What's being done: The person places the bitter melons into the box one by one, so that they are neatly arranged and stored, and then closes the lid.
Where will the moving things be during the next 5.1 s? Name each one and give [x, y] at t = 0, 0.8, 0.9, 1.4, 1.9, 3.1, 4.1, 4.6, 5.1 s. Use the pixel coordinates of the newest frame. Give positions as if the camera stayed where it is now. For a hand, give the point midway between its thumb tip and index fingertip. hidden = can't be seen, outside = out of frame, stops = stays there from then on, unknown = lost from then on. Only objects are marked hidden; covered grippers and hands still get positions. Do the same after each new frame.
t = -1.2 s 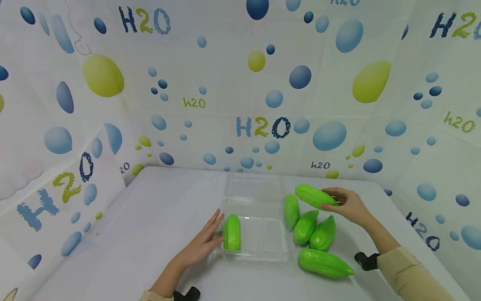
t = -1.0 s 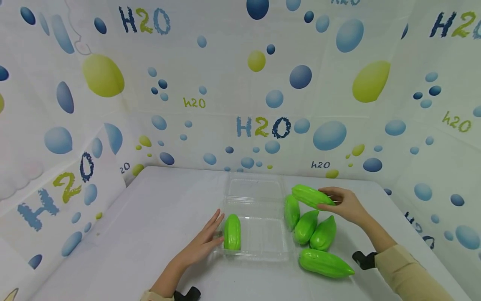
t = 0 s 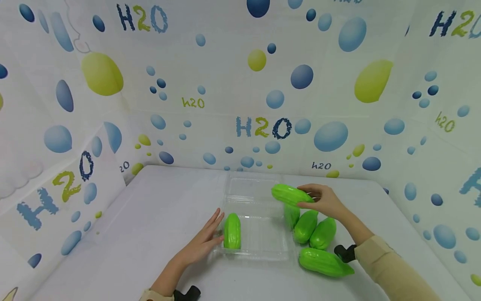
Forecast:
green bitter melon: [292, 196] [278, 197] [277, 198] [271, 203] [267, 208] [264, 218] stops
right hand: [292, 196] [278, 198] [276, 198] [271, 203] [265, 208] [262, 217] [264, 214] [265, 207] [267, 201]

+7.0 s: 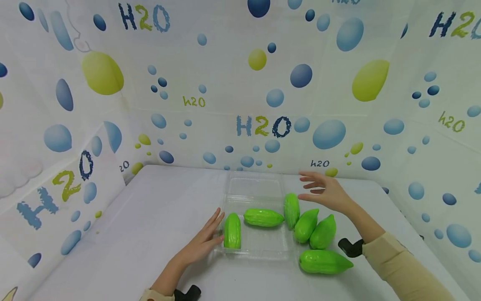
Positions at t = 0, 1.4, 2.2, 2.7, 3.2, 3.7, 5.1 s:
right hand: [294, 185] [322, 189] [326, 195] [326, 201] [324, 207] [324, 213] [324, 223]

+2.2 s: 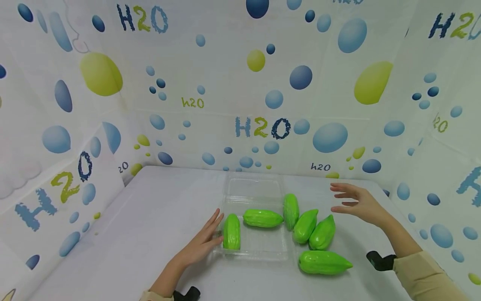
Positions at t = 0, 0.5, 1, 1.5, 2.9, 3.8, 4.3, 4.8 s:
right hand: [326, 196] [325, 203] [324, 208] [324, 214] [324, 224] [322, 233] [324, 234] [329, 225]

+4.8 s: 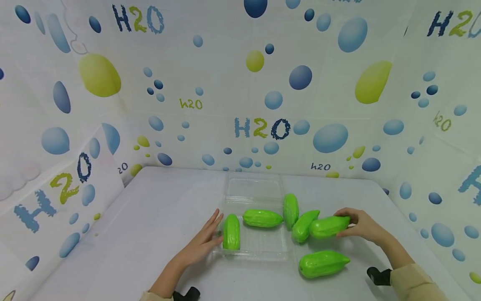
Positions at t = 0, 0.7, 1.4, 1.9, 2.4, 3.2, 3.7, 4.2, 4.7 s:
green bitter melon: [329, 227] [328, 210] [320, 207] [306, 208] [294, 209] [276, 214] [268, 219] [261, 225] [259, 230]
right hand: [330, 224] [328, 209] [321, 206] [307, 208] [294, 210] [277, 215] [268, 219] [260, 227] [259, 232]

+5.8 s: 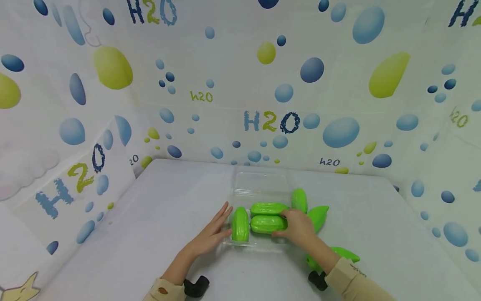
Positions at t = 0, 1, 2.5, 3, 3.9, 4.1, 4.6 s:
right hand: [270, 226] [281, 213] [324, 221] [330, 226] [332, 235] [331, 239] [330, 248]

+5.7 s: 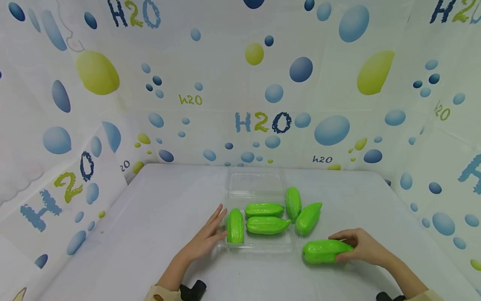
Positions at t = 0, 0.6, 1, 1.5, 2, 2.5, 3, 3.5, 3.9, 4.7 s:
green bitter melon: [328, 252] [329, 238] [322, 234] [311, 228] [295, 226] [282, 227] [272, 229] [267, 233] stops
right hand: [327, 247] [329, 236] [322, 232] [312, 227] [296, 224] [282, 225] [272, 228] [266, 232] stops

